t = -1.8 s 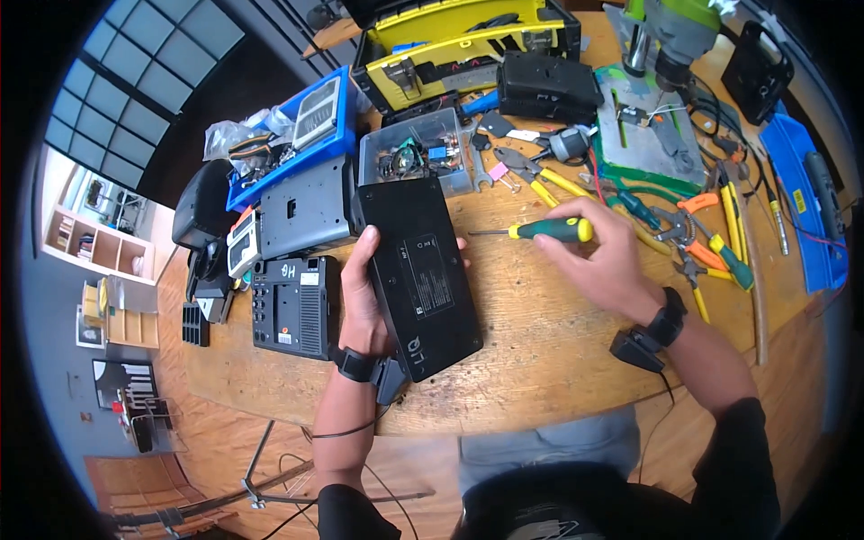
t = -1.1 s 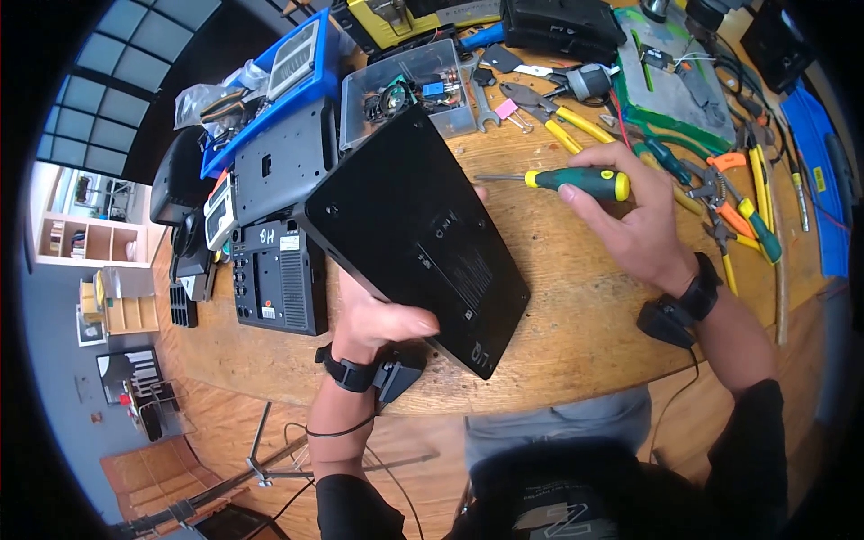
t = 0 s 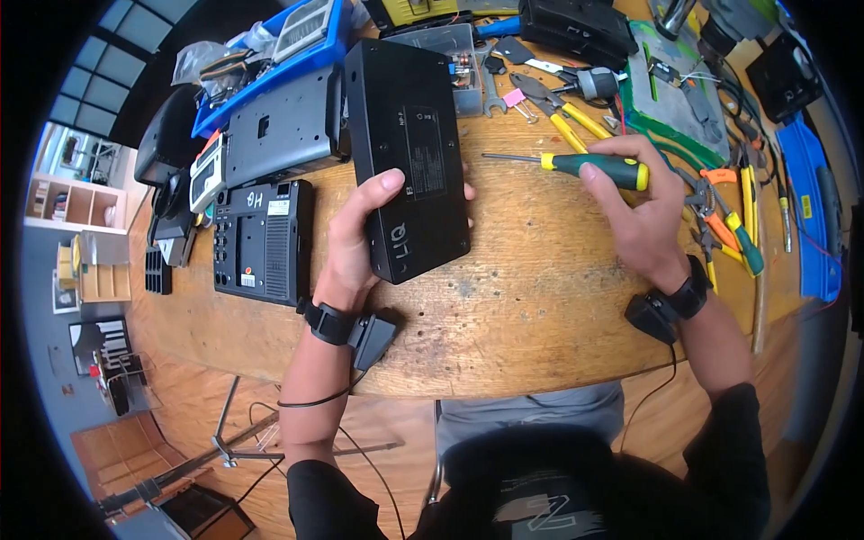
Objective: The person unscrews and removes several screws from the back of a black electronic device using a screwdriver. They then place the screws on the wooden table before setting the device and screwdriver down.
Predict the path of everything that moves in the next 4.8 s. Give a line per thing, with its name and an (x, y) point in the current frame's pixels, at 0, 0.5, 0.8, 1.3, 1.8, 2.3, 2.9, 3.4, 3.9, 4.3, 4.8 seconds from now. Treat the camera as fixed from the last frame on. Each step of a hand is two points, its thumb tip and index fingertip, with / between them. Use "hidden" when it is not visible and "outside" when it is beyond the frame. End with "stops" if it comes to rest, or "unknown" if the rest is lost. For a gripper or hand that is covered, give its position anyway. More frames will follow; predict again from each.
black rectangular electronic device marked LIQ: (410, 159) (406, 155) (405, 169) (407, 174) (410, 176) (410, 177) (413, 179) (420, 202) (418, 210) (424, 211) (428, 216)
green and yellow screwdriver: (572, 165) (596, 187) (572, 238) (554, 261) (557, 260) (559, 262) (561, 257) (553, 258) (557, 265) (548, 269) (552, 277)
left hand: (390, 168)/(456, 159) (375, 156)/(443, 152) (375, 162)/(444, 152) (373, 170)/(443, 145) (374, 167)/(445, 146) (377, 167)/(446, 145) (379, 167)/(447, 144) (391, 162)/(437, 165) (390, 165)/(428, 167) (397, 166)/(434, 167) (396, 168)/(436, 170)
right hand: (583, 169)/(594, 152) (616, 187)/(622, 170) (596, 237)/(610, 211) (574, 272)/(590, 237) (577, 272)/(595, 234) (578, 275)/(595, 237) (581, 275)/(593, 237) (554, 249)/(565, 270) (552, 260)/(572, 288) (556, 284)/(555, 264) (555, 291)/(559, 266)

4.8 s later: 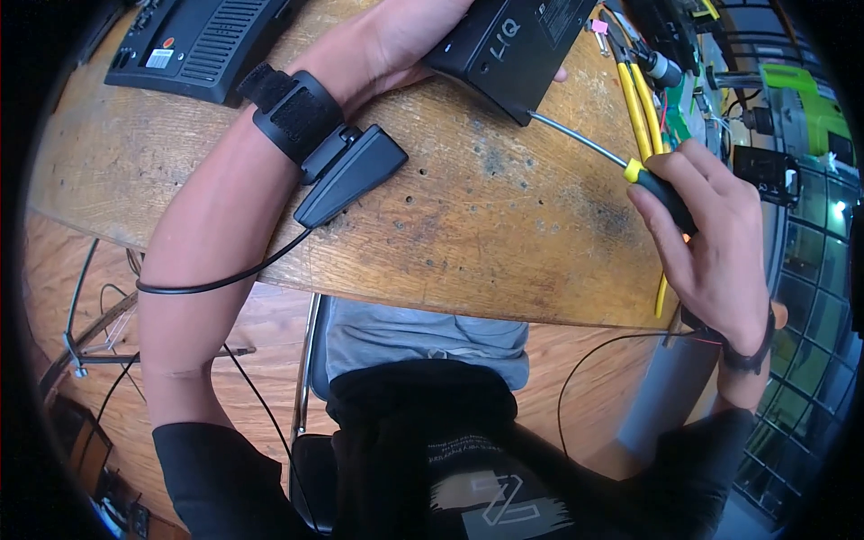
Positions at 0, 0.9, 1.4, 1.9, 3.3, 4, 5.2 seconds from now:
black rectangular electronic device marked LIQ: (520, 43) (522, 35) (520, 38) (519, 36) (517, 34) (518, 31) (582, 12)
green and yellow screwdriver: (643, 178) (643, 174) (644, 170) (648, 169) (644, 175) (644, 169) (563, 137)
left hand: outside/(564, 10) outside/(564, 5) outside/(564, 10) outside/(562, 10) outside/(563, 13) outside/(559, 13) outside/(598, 20)
right hand: (642, 193)/(655, 172) (643, 192)/(655, 175) (648, 192)/(656, 163) (648, 185)/(659, 161) (647, 185)/(661, 161) (637, 172)/(657, 161) (551, 141)/(558, 124)

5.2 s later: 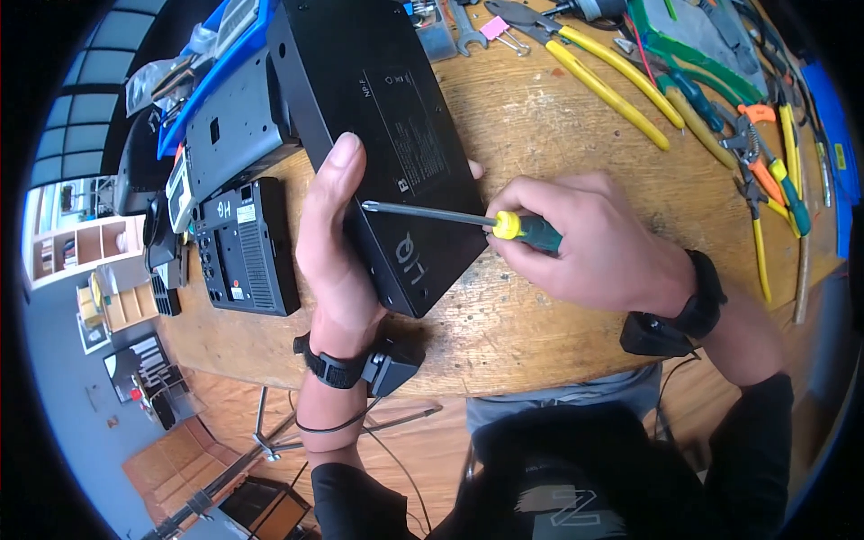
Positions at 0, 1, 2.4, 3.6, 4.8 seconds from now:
black rectangular electronic device marked LIQ: (385, 151) (351, 148) (360, 163) (359, 167) (366, 168)
green and yellow screwdriver: (516, 227) (538, 170) (550, 94) (558, 104) (563, 111)
left hand: (308, 141)/(422, 113) (331, 171)/(406, 118) (269, 150)/(408, 106) (271, 150)/(420, 118) (288, 146)/(422, 117)
right hand: (502, 243)/(504, 216) (537, 187)/(536, 166) (574, 69)/(566, 94) (586, 73)/(558, 76) (579, 99)/(589, 90)

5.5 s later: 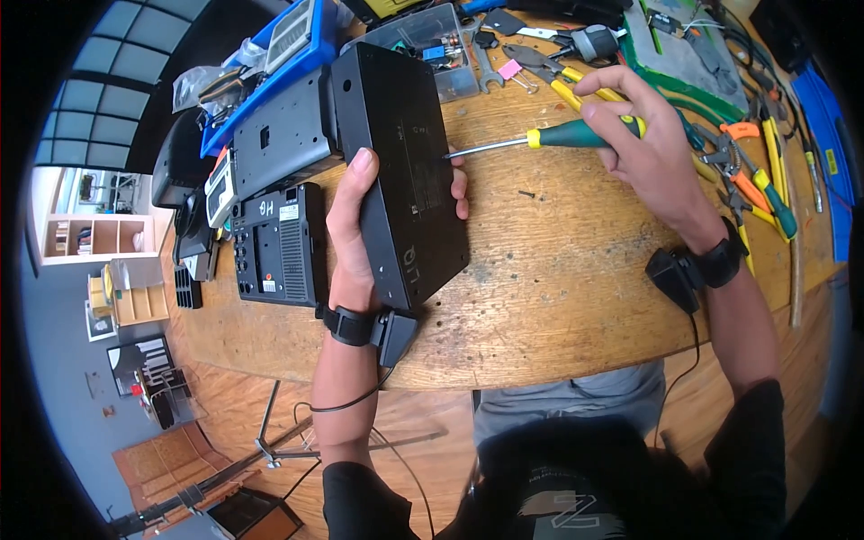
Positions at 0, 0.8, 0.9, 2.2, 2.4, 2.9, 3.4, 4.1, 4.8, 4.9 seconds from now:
black rectangular electronic device marked LIQ: (404, 173) (405, 173) (405, 172) (404, 172) (405, 173) (403, 173) (404, 173) (398, 174) (468, 201) (471, 202)
green and yellow screwdriver: (552, 135) (556, 136) (556, 137) (555, 135) (554, 130) (558, 136) (555, 135) (563, 116) (545, 185) (547, 185)
left hand: (352, 145)/(448, 139) (351, 144)/(450, 140) (352, 144)/(449, 139) (352, 145)/(450, 143) (354, 146)/(454, 150) (352, 145)/(451, 148) (351, 144)/(452, 149) (331, 141)/(435, 126) (433, 165)/(517, 187) (435, 166)/(517, 188)
right hand: (577, 109)/(577, 100) (578, 109)/(580, 109) (576, 106)/(579, 105) (579, 105)/(584, 97) (581, 106)/(584, 101) (580, 105)/(586, 110) (567, 122)/(580, 117) (564, 144)/(586, 142) (527, 205)/(528, 195) (527, 205)/(526, 195)

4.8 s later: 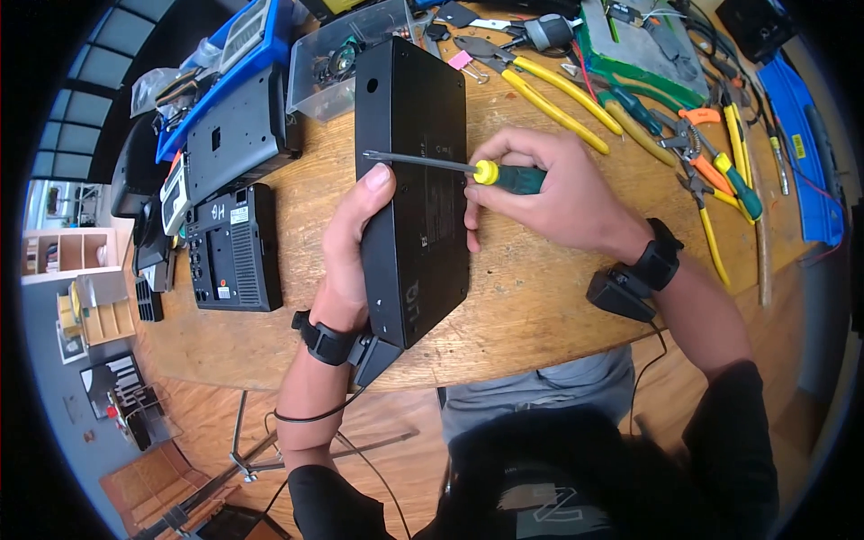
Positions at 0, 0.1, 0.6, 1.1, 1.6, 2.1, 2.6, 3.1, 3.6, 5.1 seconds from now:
black rectangular electronic device marked LIQ: (413, 192) (416, 193) (420, 195) (380, 179) stops
green and yellow screwdriver: (495, 174) (497, 174) (497, 174) (496, 156) (507, 109) (499, 73) (523, 105) (522, 138) (525, 139) (529, 120)
small black screw: hidden hidden hidden (477, 171) (521, 180) stops
left hand: (375, 155)/(465, 176) (377, 157)/(465, 177) (383, 164)/(468, 179) (329, 139)/(429, 151) (326, 139)/(427, 141) (326, 135)/(423, 140) (328, 139)/(430, 141) (331, 136)/(436, 153) (345, 134)/(438, 163) (343, 128)/(439, 159)
right hand: (477, 194)/(478, 184) (476, 195)/(476, 185) (483, 196)/(484, 193) (493, 173)/(496, 160) (499, 122)/(499, 140) (527, 98)/(497, 64) (561, 90)/(520, 86) (566, 101)/(519, 117) (558, 121)/(533, 115) (568, 85)/(557, 39)

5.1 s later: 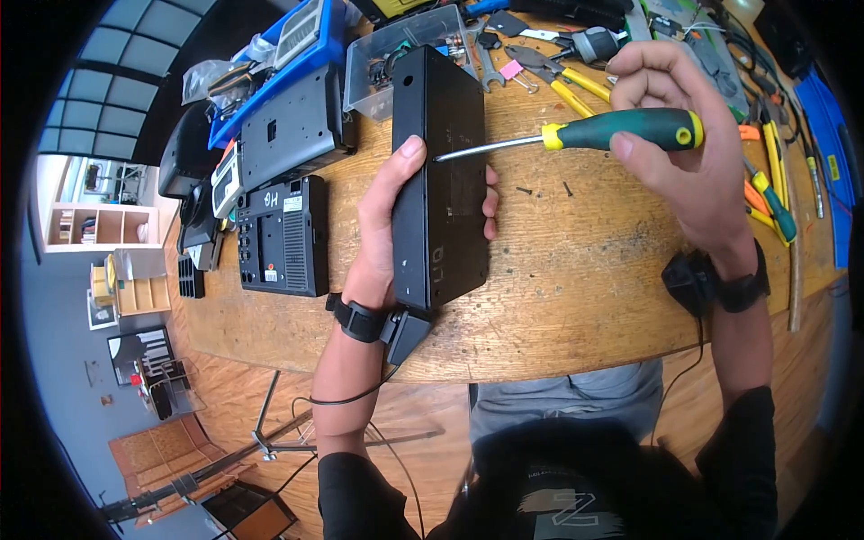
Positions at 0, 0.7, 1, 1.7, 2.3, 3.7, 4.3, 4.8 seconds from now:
black rectangular electronic device marked LIQ: (439, 177) (439, 178) (441, 179) (440, 178) (437, 176) (474, 198) (433, 181) (414, 176)
green and yellow screwdriver: (575, 134) (578, 131) (581, 133) (579, 134) (628, 27) (546, 207) (592, 140) (560, 151)
left hand: (403, 131)/(491, 164) (406, 133)/(491, 161) (407, 135)/(490, 160) (403, 134)/(489, 159) (395, 135)/(483, 146) (523, 250)/(486, 174) (467, 209)/(469, 158) (374, 152)/(452, 129)
right hand: (611, 102)/(601, 57) (614, 101)/(608, 83) (618, 109)/(611, 86) (603, 116)/(602, 105) (651, 53)/(622, 35) (524, 235)/(523, 211) (562, 187)/(558, 181) (560, 170)/(571, 162)

